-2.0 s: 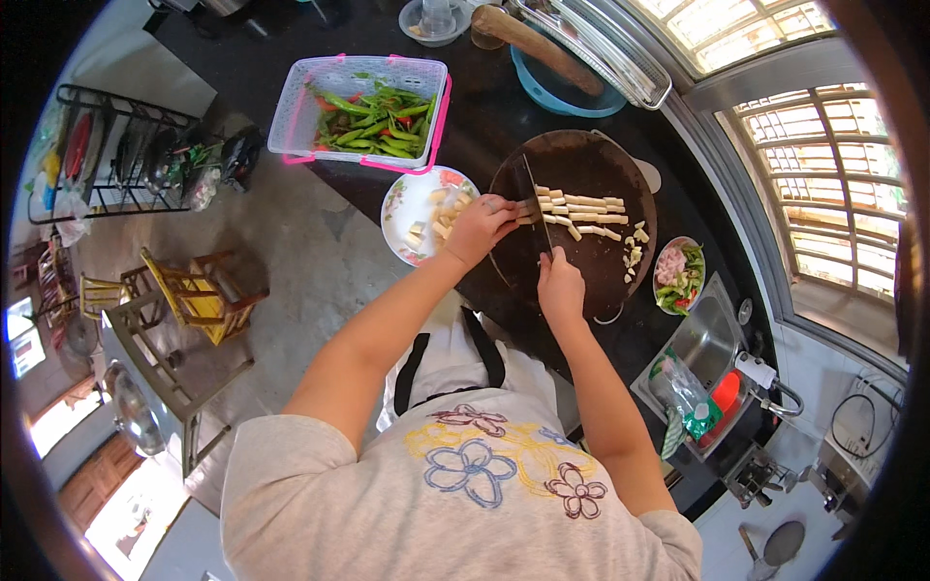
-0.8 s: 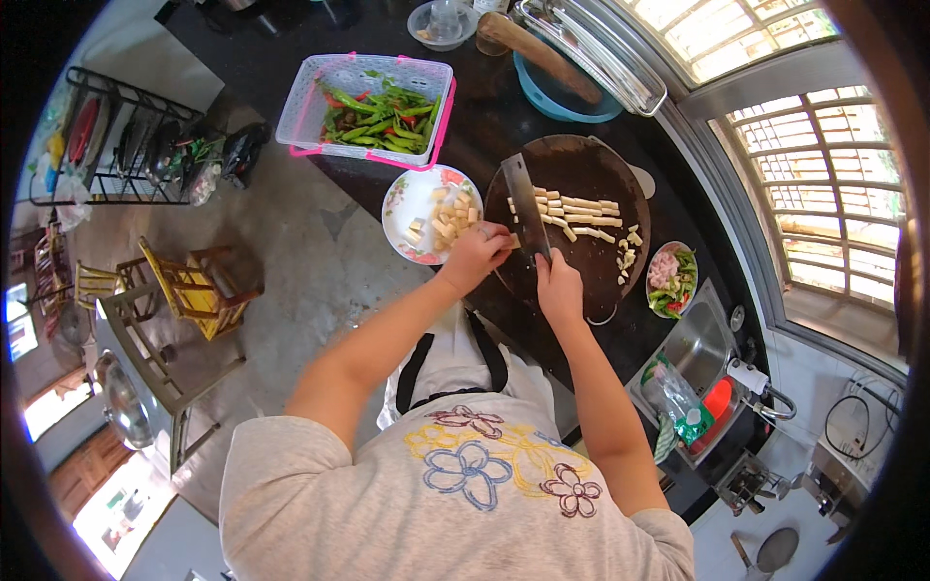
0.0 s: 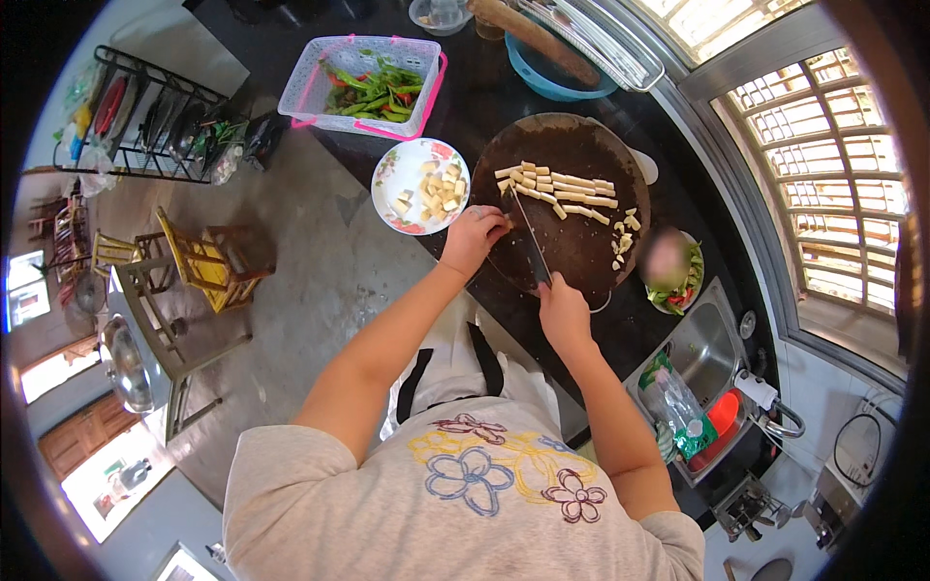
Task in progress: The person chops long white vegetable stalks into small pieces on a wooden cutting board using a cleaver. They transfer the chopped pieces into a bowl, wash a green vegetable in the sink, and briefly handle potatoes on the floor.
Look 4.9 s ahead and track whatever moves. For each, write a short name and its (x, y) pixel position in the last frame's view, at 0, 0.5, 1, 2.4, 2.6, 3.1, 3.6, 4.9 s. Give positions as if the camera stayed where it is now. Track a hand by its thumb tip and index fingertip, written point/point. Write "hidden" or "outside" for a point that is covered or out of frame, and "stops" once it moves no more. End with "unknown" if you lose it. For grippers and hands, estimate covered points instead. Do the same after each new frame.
steel cleaver with wooden handle: (532, 241) (577, 181) (581, 146) stops
bunch of white vegetable stalk pieces: (558, 190) (558, 190) (561, 184) (557, 196) (554, 191) (484, 163) (420, 176) (424, 185)
left hand: (504, 232)/(501, 224) (508, 224)/(510, 213) (534, 217)/(535, 168) (544, 205)/(547, 188) (549, 200)/(546, 186) (475, 159)/(474, 162) (425, 176)/(414, 163) (500, 197)/(500, 172)
right hand: (540, 281)/(549, 288) (597, 234)/(604, 229) (609, 181)/(612, 150) (553, 214)/(558, 186) (557, 201)/(558, 179) (484, 172)/(491, 159) (428, 181)/(422, 161) (578, 193)/(583, 177)

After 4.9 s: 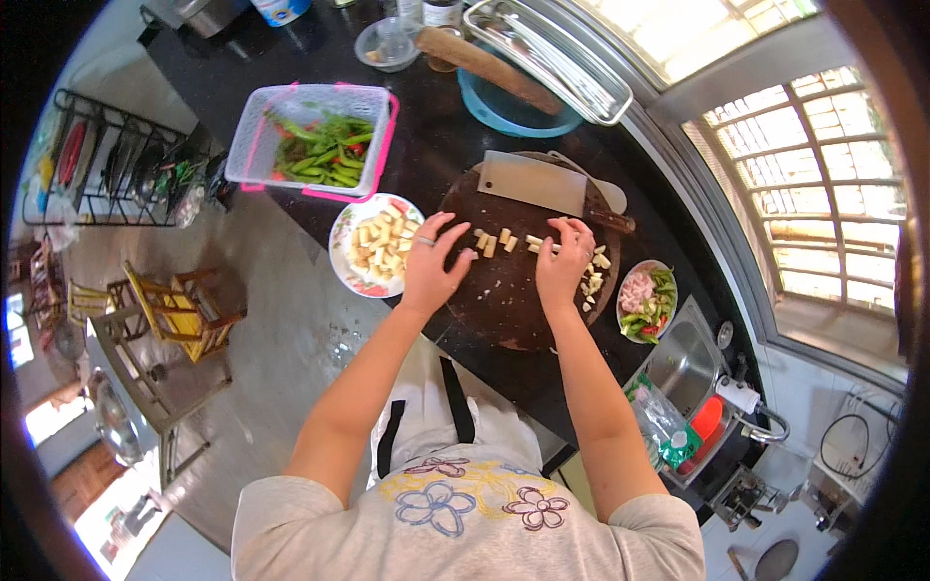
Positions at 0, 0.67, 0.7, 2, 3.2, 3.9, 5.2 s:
white plastic basket with pink handles: (312, 139) (312, 139) (312, 139) (312, 139) (312, 142) (320, 99) (320, 99)
left hand: (463, 253)/(460, 227) (514, 282)/(527, 234) (508, 281)/(519, 231) (456, 250)/(456, 227) (299, 201)/(300, 203) (334, 204)/(338, 190) (616, 330)/(619, 326)
right hand: (543, 239)/(548, 223) (540, 270)/(551, 234) (538, 274)/(553, 235) (462, 252)/(461, 229) (403, 206)/(414, 188) (427, 245)/(430, 253) (643, 332)/(647, 336)

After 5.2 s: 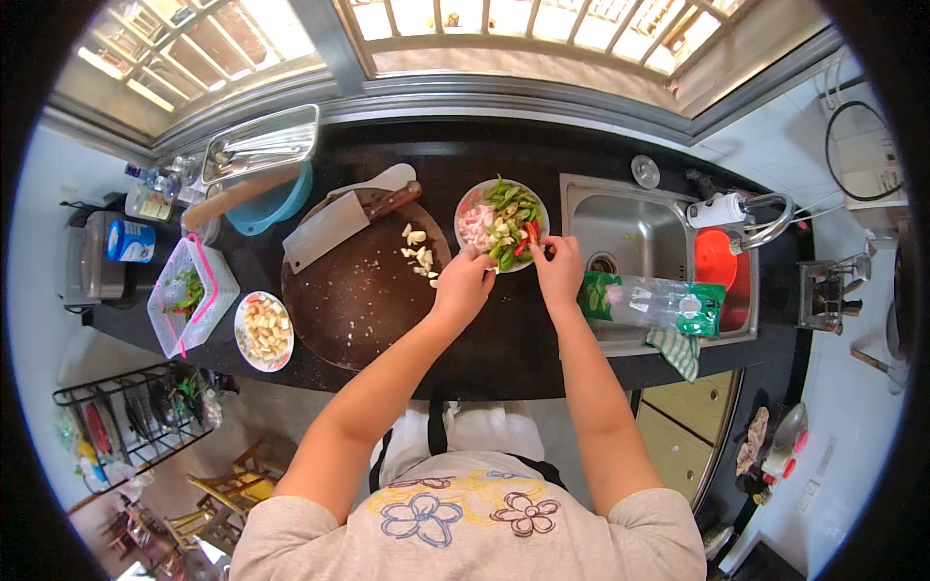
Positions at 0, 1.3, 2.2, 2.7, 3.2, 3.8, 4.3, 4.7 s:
steel cleaver with wooden handle: (337, 225) (337, 225) (337, 225) (336, 224) (339, 225) (375, 289) (367, 300) (363, 293)
small red and green chili peppers: (532, 234) (521, 244) (434, 288) (368, 302) stops
left hand: (491, 271)/(490, 266) (494, 251)/(494, 248) (430, 293)/(423, 286) (372, 312)/(361, 300) (371, 312)/(365, 303) (374, 310)/(369, 304) (377, 312)/(373, 311) (376, 313)/(372, 313)
right hand: (536, 245)/(545, 244) (528, 231)/(525, 217) (442, 283)/(444, 280) (396, 224)/(378, 211) (396, 213)/(354, 207) (418, 313)/(421, 304) (413, 322)/(423, 322) (405, 318)/(416, 315)

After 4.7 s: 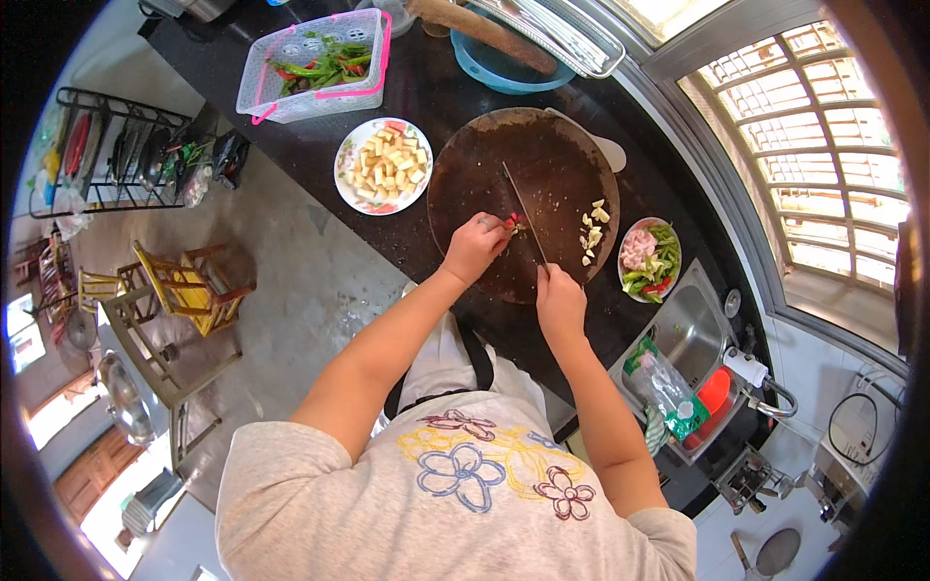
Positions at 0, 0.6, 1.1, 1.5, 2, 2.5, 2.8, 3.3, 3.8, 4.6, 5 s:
steel cleaver with wooden handle: (526, 219) (521, 215) (521, 215) (515, 226) (519, 215) (505, 218) (504, 229) (551, 250) (529, 243) (438, 191) (453, 195)
small red and green chili peppers: (514, 222) (509, 224) (509, 227) (509, 224) (506, 223) (518, 221) (513, 221) (514, 223) (462, 214) (381, 203) (382, 200)
left hand: (505, 238)/(505, 236) (501, 243)/(502, 228) (502, 238)/(504, 234) (498, 238)/(499, 232) (498, 236)/(500, 231) (496, 236)/(497, 232) (497, 242)/(494, 233) (499, 230)/(501, 208) (513, 234)/(524, 212) (392, 195)/(393, 183) (386, 194)/(391, 177)
right hand: (539, 268)/(544, 271) (537, 266)/(541, 269) (534, 265)/(538, 270) (531, 273)/(535, 280) (529, 264)/(535, 273) (520, 268)/(526, 276) (529, 280)/(532, 276) (548, 284)/(546, 298) (523, 281)/(522, 296) (452, 225)/(458, 240) (463, 233)/(466, 245)

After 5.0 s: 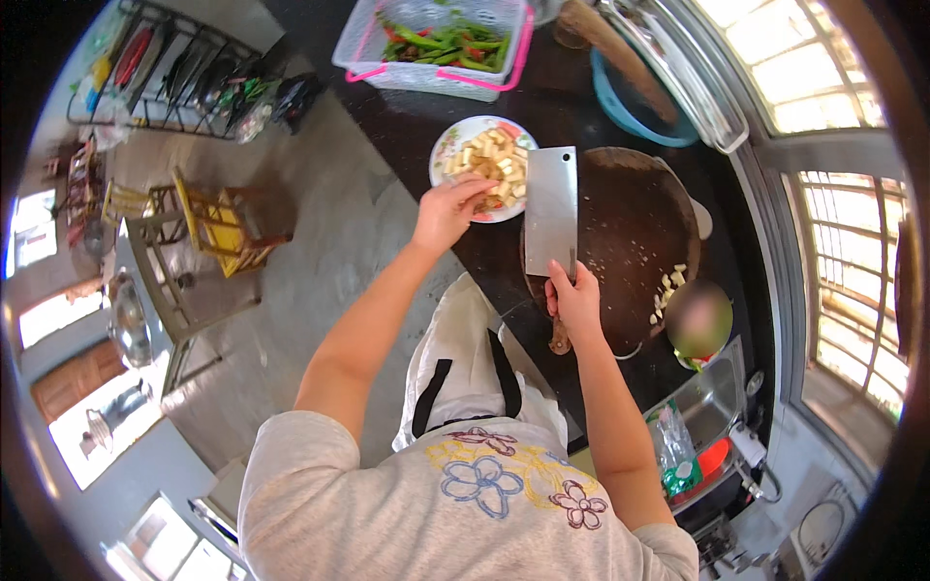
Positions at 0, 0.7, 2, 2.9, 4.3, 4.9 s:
steel cleaver with wooden handle: (552, 222) (600, 280) (627, 307) (611, 276) (599, 274) (603, 273)
small red chili pepper: (701, 355) (701, 355) (596, 279) (601, 279) (606, 272) (612, 276)
left hand: (479, 198)/(490, 184) (684, 337)/(691, 335) (575, 279)/(579, 270) (582, 275)/(586, 273) (581, 274)/(585, 272) (581, 266)/(583, 264)
right hand: (551, 262)/(549, 274) (593, 337)/(605, 331) (624, 353)/(623, 346) (610, 327)/(612, 326) (603, 325)/(604, 326) (603, 321)/(604, 323)

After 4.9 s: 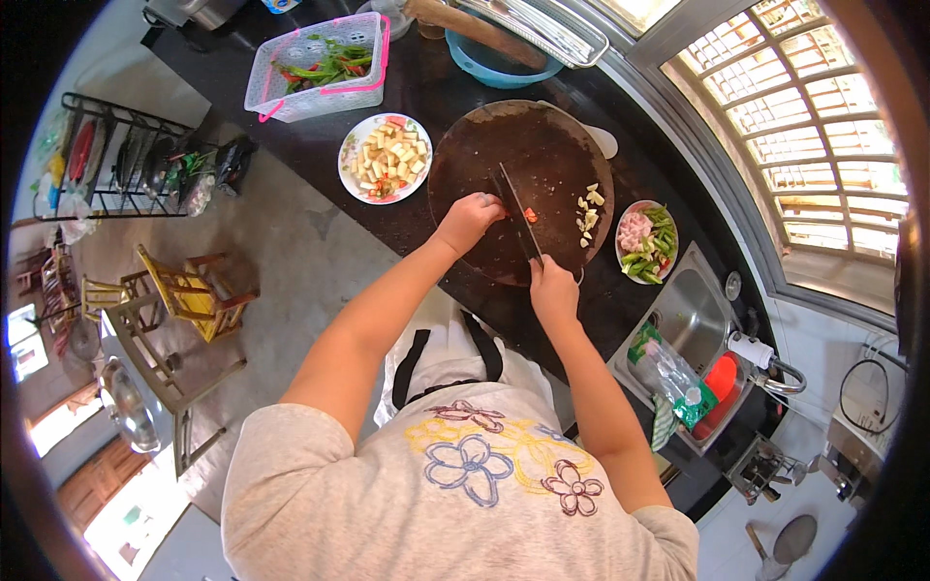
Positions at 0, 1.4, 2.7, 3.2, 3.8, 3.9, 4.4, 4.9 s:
steel cleaver with wooden handle: (519, 216) (517, 215) (526, 247) (427, 211) (548, 244) (573, 265) (572, 279) (577, 248)
small red chili pepper: (526, 215) (529, 215) (516, 210) (392, 188) (384, 185) stops
left hand: (499, 219)/(499, 216) (502, 222)/(504, 217) (508, 220)/(510, 205) (395, 196)/(395, 186) (478, 185)/(482, 174) (531, 197)/(540, 184) (571, 226)/(591, 213) (571, 227)/(591, 212)
right hand: (533, 260)/(538, 263) (529, 262)/(531, 264) (527, 283)/(525, 293) (443, 244)/(445, 255) (536, 280)/(531, 290) (555, 297)/(548, 306) (552, 302)/(545, 305) (562, 275)/(556, 284)

